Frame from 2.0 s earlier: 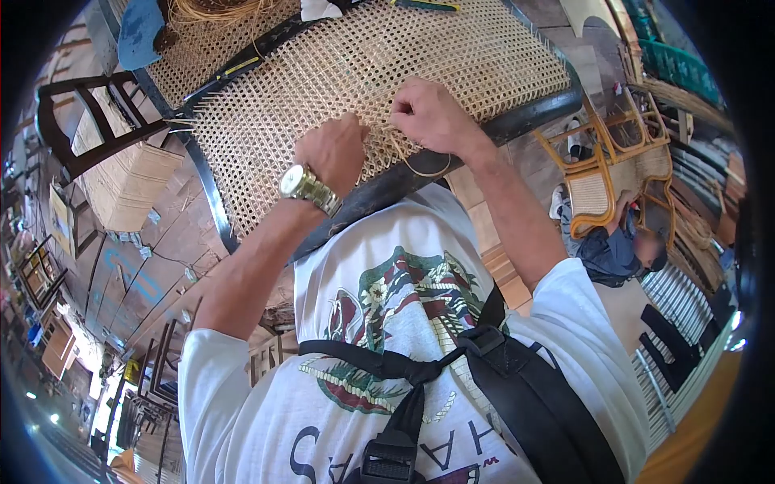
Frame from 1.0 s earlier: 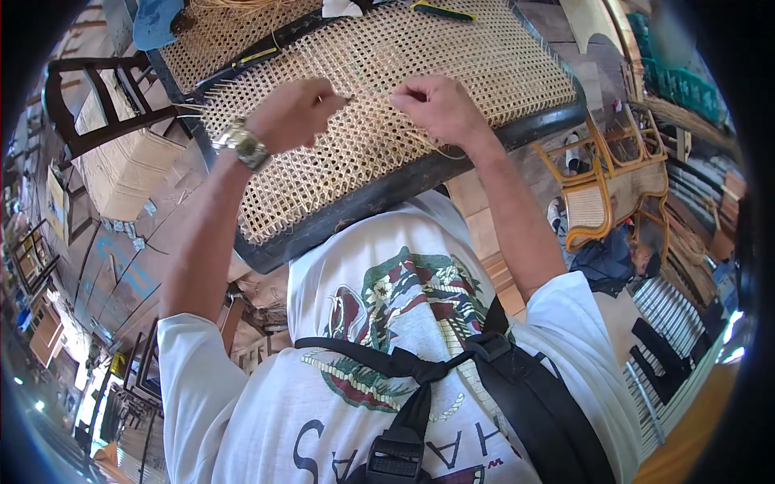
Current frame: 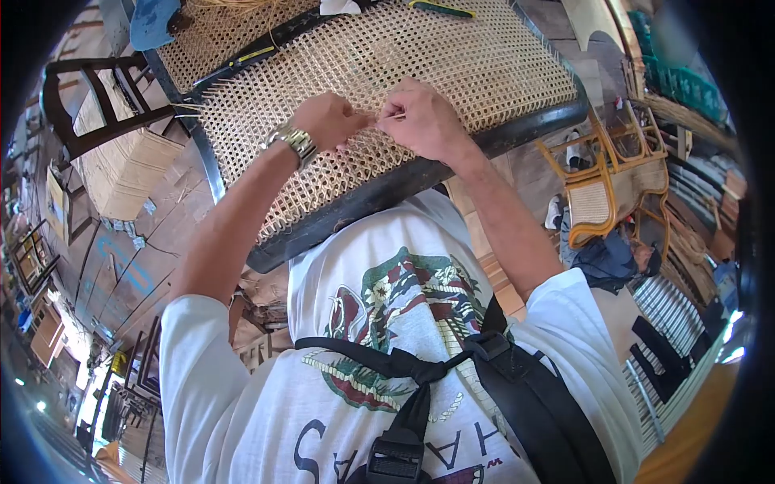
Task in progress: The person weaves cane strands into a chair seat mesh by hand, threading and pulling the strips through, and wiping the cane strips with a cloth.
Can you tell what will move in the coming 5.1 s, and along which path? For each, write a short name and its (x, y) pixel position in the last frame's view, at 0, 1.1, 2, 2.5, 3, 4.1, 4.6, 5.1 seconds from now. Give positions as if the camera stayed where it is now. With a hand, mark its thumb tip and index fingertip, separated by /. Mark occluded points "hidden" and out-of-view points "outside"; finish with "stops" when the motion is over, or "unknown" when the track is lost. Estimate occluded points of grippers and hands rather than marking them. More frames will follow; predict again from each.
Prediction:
small metal knife: hidden hidden hidden (350, 101) (226, 95) (291, 100) (281, 98) (280, 101)
thin cane strand: (385, 119) (377, 112) (418, 140) (419, 126) (399, 130) (400, 133) hidden hidden
left hand: (372, 113)/(347, 142) (353, 114)/(332, 115) (221, 80)/(197, 91) (352, 111)/(332, 111) (246, 99)/(221, 105) (313, 105)/(287, 112) (308, 107)/(280, 110) (309, 104)/(283, 106)
right hand: (386, 120)/(392, 116) (380, 106)/(392, 108) (436, 124)/(444, 112) (441, 103)/(440, 120) (395, 133)/(410, 123) (403, 142)/(406, 130) (394, 117)/(406, 86) (360, 123)/(362, 108)

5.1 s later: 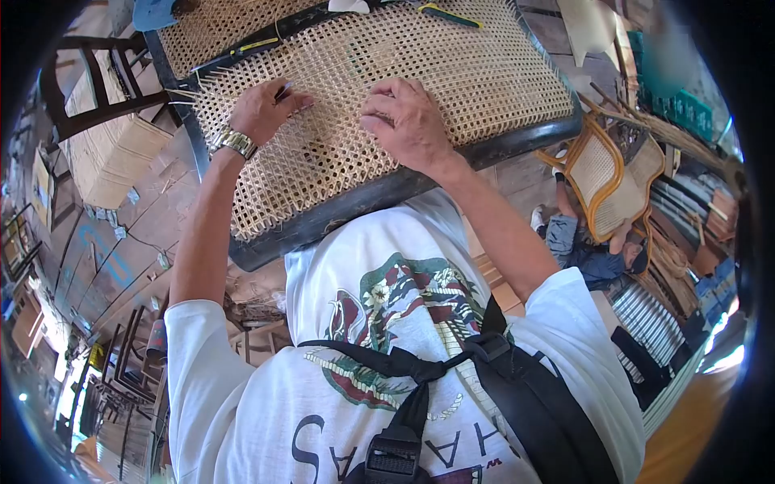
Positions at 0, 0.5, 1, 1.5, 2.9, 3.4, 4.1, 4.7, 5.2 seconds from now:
small metal knife: (282, 93) (283, 90) hidden hidden (385, 161) (276, 210) (300, 163) (320, 128) (330, 124)
thin cane strand: hidden hidden hidden hidden (290, 120) hidden hidden (360, 113) (369, 109)
left hand: (313, 99)/(284, 99) (316, 101)/(287, 93) (304, 99)/(276, 97) (348, 149)/(384, 136) (360, 148)/(338, 117) (282, 205)/(284, 201) (401, 162)/(398, 153) (315, 134)/(308, 131) (326, 108)/(315, 116)
right hand: (365, 123)/(367, 108) (378, 114)/(383, 100) (343, 195)/(354, 193) (365, 189)/(353, 183) (378, 91)/(368, 95) (333, 126)/(339, 117) (467, 35)/(453, 25) (375, 106)/(378, 100) (390, 103)/(393, 100)

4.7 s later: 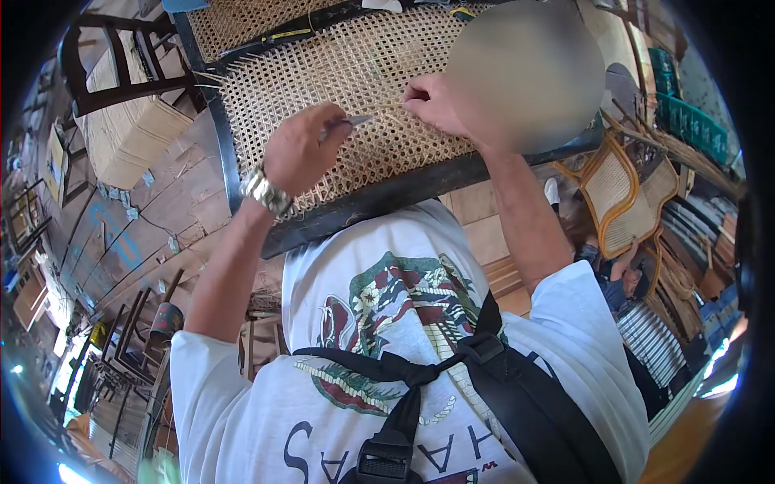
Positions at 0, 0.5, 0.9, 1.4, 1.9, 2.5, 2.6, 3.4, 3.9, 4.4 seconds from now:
small metal knife: (354, 121) (363, 118) (370, 116) hidden hidden hidden hidden (352, 104) (359, 105) hidden
thin cane strand: (392, 110) (403, 107) (394, 109) (355, 78) (387, 107) (383, 105) (377, 102) (374, 102) (367, 101) (367, 98)
left hand: (349, 126)/(341, 123) (361, 101)/(348, 108) (372, 108)/(350, 121) (345, 78)/(306, 90) (360, 96)/(343, 99) (373, 104)/(345, 113) (356, 97)/(326, 100) (349, 101)/(333, 102) (356, 103)/(335, 115) (332, 87)/(306, 81)
right hand: (408, 104)/(411, 98) (424, 103)/(426, 100) (406, 107)/(407, 103) (366, 87)/(364, 93) (406, 99)/(408, 100) (387, 108)/(393, 102) (390, 104)/(397, 99) (385, 93)/(394, 91) (372, 101)/(386, 97) (383, 100)/(384, 101)

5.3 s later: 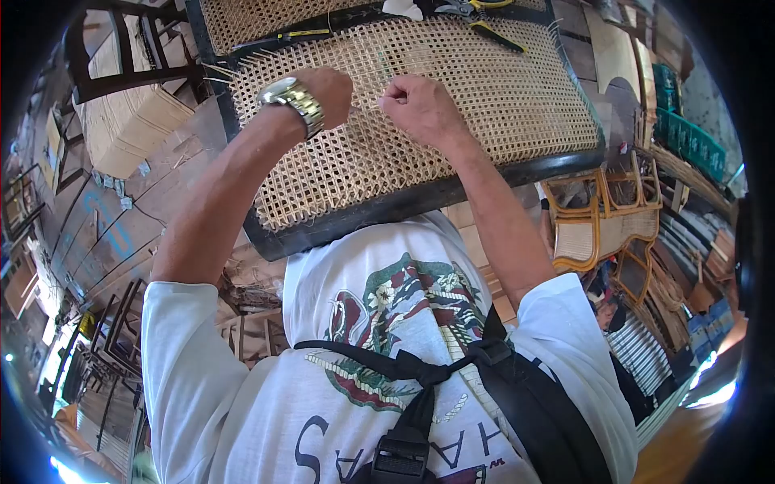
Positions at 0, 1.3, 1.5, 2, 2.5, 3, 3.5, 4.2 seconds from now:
small metal knife: hidden (335, 93) (342, 85) (296, 64) (350, 91) (303, 57) (225, 119) (235, 167)
thin cane strand: (373, 104) (402, 107) (403, 98) (415, 126) (418, 124) (413, 126) hidden hidden
left hand: (348, 104)/(332, 103) (341, 99)/(325, 96) (349, 105)/(323, 98) (310, 80)/(277, 81) (347, 106)/(332, 98) (315, 80)/(287, 83) (248, 113)/(222, 109) (250, 152)/(230, 162)
right hand: (386, 99)/(396, 100) (400, 112)/(414, 124) (404, 101)/(413, 123) (410, 127)/(419, 127) (413, 126)/(419, 126) (411, 126)/(415, 127) (382, 108)/(381, 97) (449, 17)/(457, 17)

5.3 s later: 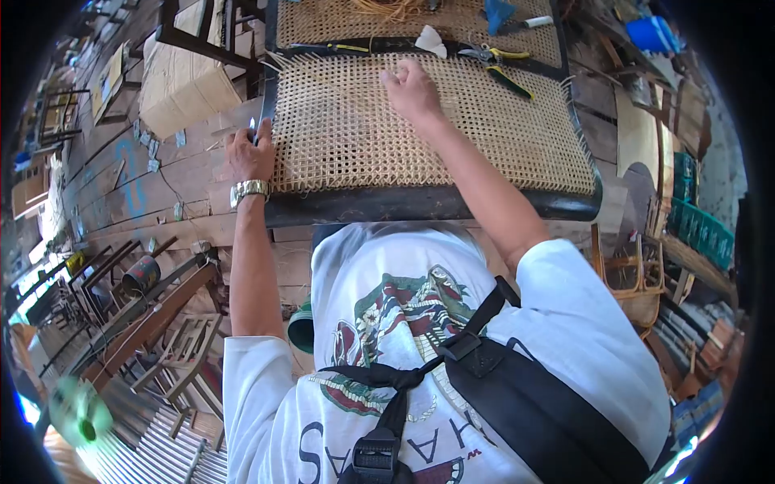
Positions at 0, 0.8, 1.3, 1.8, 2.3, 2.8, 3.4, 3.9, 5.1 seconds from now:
small metal knife: (252, 131) hidden hidden hidden hidden (315, 41) (356, 88) (356, 107) hidden
thin cane strand: hidden hidden hidden hidden (318, 58) (393, 63) (394, 113) (387, 108) (347, 72)
left hand: (268, 121)/(251, 133) (277, 122)/(271, 129) (288, 102)/(284, 109) (273, 86)/(263, 104) (307, 43)/(303, 47) (314, 42)/(302, 54) (381, 112)/(346, 92) (352, 98)/(343, 101) (341, 70)/(323, 68)
right hand: (380, 72)/(394, 72) (360, 92)/(369, 91) (354, 107)/(361, 104) (351, 100)/(355, 97) (358, 88)/(361, 80) (399, 57)/(387, 60) (411, 112)/(411, 114) (407, 109)/(406, 113) (353, 79)/(354, 86)

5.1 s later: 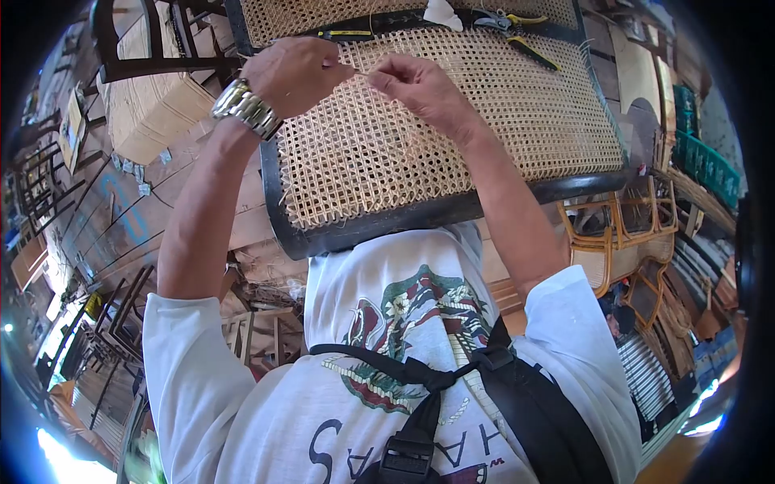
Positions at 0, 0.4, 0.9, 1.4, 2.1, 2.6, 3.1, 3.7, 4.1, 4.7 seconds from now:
small metal knife: hidden (368, 103) hidden hidden hidden hidden hidden (352, 96) hidden hidden
thin cane strand: (362, 74) (384, 102) (396, 99) (392, 96) (376, 97) (372, 100) (379, 97) (369, 93) (369, 95) (357, 74)
left hand: (355, 73)/(327, 71) (366, 98)/(347, 101) (381, 105)/(353, 110) (280, 57)/(257, 61) (359, 97)/(342, 96) (367, 94)/(344, 102) (266, 51)/(239, 57) (352, 91)/(336, 91) (352, 96)/(333, 99) (265, 61)/(234, 67)
right hand: (373, 83)/(373, 89) (399, 97)/(406, 102) (405, 101)/(412, 102) (400, 95)/(406, 95) (393, 95)/(399, 95) (384, 101)/(391, 102) (379, 103)/(381, 93) (380, 90)/(388, 92) (376, 92)/(386, 92) (361, 93)/(366, 93)

